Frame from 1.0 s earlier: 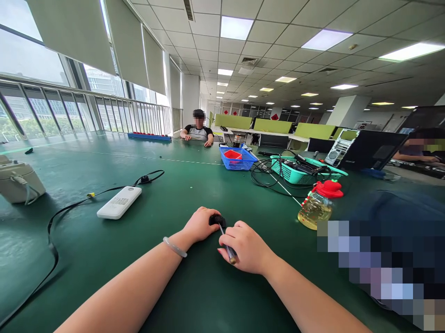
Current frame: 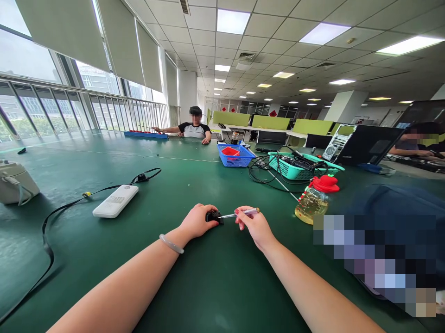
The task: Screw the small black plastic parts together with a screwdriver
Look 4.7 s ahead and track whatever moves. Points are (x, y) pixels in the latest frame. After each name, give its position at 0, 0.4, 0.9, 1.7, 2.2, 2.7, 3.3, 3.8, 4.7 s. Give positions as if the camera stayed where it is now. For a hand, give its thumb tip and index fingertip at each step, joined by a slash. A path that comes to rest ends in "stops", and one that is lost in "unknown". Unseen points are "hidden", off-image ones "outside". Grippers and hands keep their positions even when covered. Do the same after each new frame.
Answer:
small screwdriver: (238, 214) (239, 214) (238, 219) (234, 226) (233, 228) (243, 214) (233, 226) (234, 224) (232, 231)
right hand: (235, 209)/(236, 215) (234, 214)/(234, 217) (233, 219)/(230, 222) (227, 222)/(226, 226) (227, 224)/(225, 229) (238, 213)/(237, 217) (228, 223)/(225, 226) (230, 222)/(226, 225) (225, 227)/(226, 231)

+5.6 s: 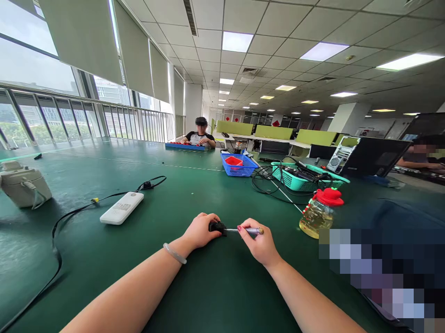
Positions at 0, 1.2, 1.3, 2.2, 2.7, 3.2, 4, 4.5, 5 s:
small screwdriver: (245, 230) (243, 232) (245, 227) (248, 225) (244, 224) (246, 227) (242, 226) (246, 221) (247, 224)
black plastic housing: (216, 227) (216, 225) (217, 226) (221, 234) (221, 234) (220, 231) (219, 229) (221, 232) (222, 234)
black insert with metal prongs: hidden hidden hidden hidden hidden (229, 239) (245, 286) stops
left hand: (220, 234)/(221, 224) (220, 235)/(220, 223) (220, 235)/(220, 223) (224, 243)/(226, 231) (225, 243)/(226, 230) (223, 237)/(226, 228) (222, 238)/(224, 225) (222, 241)/(226, 226) (222, 241)/(228, 228)
right hand: (239, 226)/(241, 236) (236, 229)/(236, 235) (238, 225)/(239, 229) (245, 222)/(249, 223) (246, 222)/(250, 219) (249, 217)/(252, 219) (237, 226)/(240, 229) (246, 220)/(249, 212) (245, 225)/(248, 215)

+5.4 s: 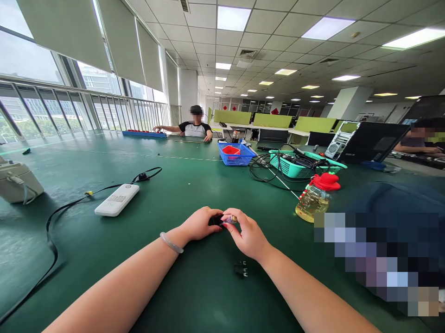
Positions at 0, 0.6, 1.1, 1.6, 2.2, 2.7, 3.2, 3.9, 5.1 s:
small screwdriver: (229, 219) (238, 209) (251, 211) (255, 210) (255, 213) (253, 212) stops
black plastic housing: (216, 221) (221, 217) (221, 221) (227, 235) (203, 247) (118, 225) (106, 237) (101, 230) hidden
black insert with metal prongs: (241, 269) (241, 269) (241, 269) (241, 269) (204, 260) hidden hidden hidden hidden
left hand: (221, 229)/(225, 218) (220, 224)/(226, 213) (209, 217)/(211, 212) (239, 248)/(236, 227) (211, 263)/(209, 253) (127, 233)/(131, 217) (115, 244)/(121, 232) (101, 219)/(103, 208) (109, 227)/(113, 215)
right hand: (229, 222)/(224, 215) (236, 209)/(239, 207) (250, 200)/(251, 200) (256, 199)/(257, 199) (256, 201)/(257, 201) (253, 201)/(254, 201) stops

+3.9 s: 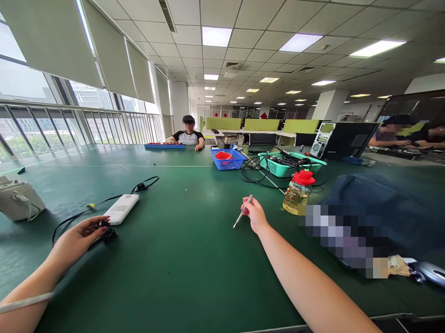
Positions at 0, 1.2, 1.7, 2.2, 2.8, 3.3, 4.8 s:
small screwdriver: (243, 211) (243, 211) (243, 212) (243, 212) (241, 211) (238, 211) (230, 224)
black plastic housing: hidden hidden (97, 235) (109, 231) (118, 229) (217, 216) (213, 216)
left hand: (109, 225)/(108, 216) (115, 233)/(118, 223) (96, 234)/(95, 229) (114, 233)/(115, 223) (123, 231)/(126, 224) (216, 221)/(220, 214) (217, 220)/(213, 215)
right hand: (242, 200)/(244, 199) (241, 200)/(243, 200) (241, 201)/(242, 200) (240, 201)/(242, 200) (240, 200)/(242, 200) (231, 205)/(235, 210) (221, 220)/(226, 229)

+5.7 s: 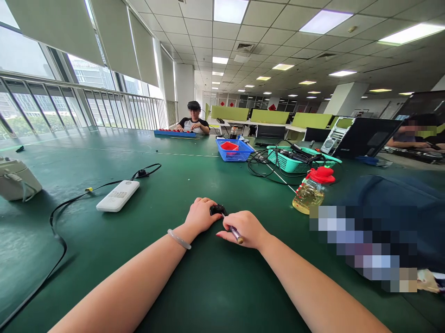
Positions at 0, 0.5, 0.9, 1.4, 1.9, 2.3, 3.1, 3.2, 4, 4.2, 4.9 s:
small screwdriver: (234, 230) (242, 214) (241, 216) (236, 227) (242, 215) (245, 205) (243, 202) (246, 203) (244, 205) (244, 205) (237, 223)
right hand: (217, 233)/(230, 234) (232, 208)/(237, 222) (230, 212)/(234, 223) (223, 224)/(232, 231) (231, 211)/(236, 222) (239, 202)/(242, 205) (245, 196)/(242, 201) (246, 197)/(243, 201) (242, 199)/(240, 203) (240, 201)/(239, 206) (227, 219)/(229, 225)

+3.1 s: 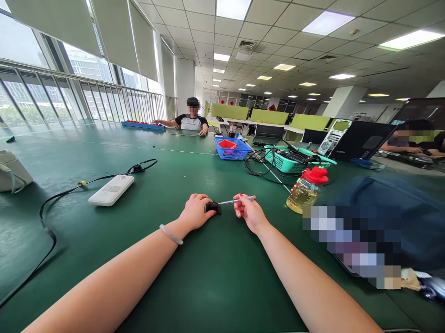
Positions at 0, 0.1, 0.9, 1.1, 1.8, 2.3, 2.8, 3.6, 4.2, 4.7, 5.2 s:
small screwdriver: (238, 200) (240, 201) (239, 203) (238, 203) (230, 220) (227, 223) (229, 220) (233, 209) (237, 198) (237, 203) (233, 203)
right hand: (240, 194)/(236, 199) (240, 194)/(238, 199) (236, 196)/(234, 201) (234, 198)/(233, 203) (220, 216)/(223, 222) (215, 221)/(220, 226) (217, 215)/(221, 224) (224, 206)/(226, 214) (233, 195)/(229, 197) (234, 197)/(229, 205) (228, 200)/(224, 207)

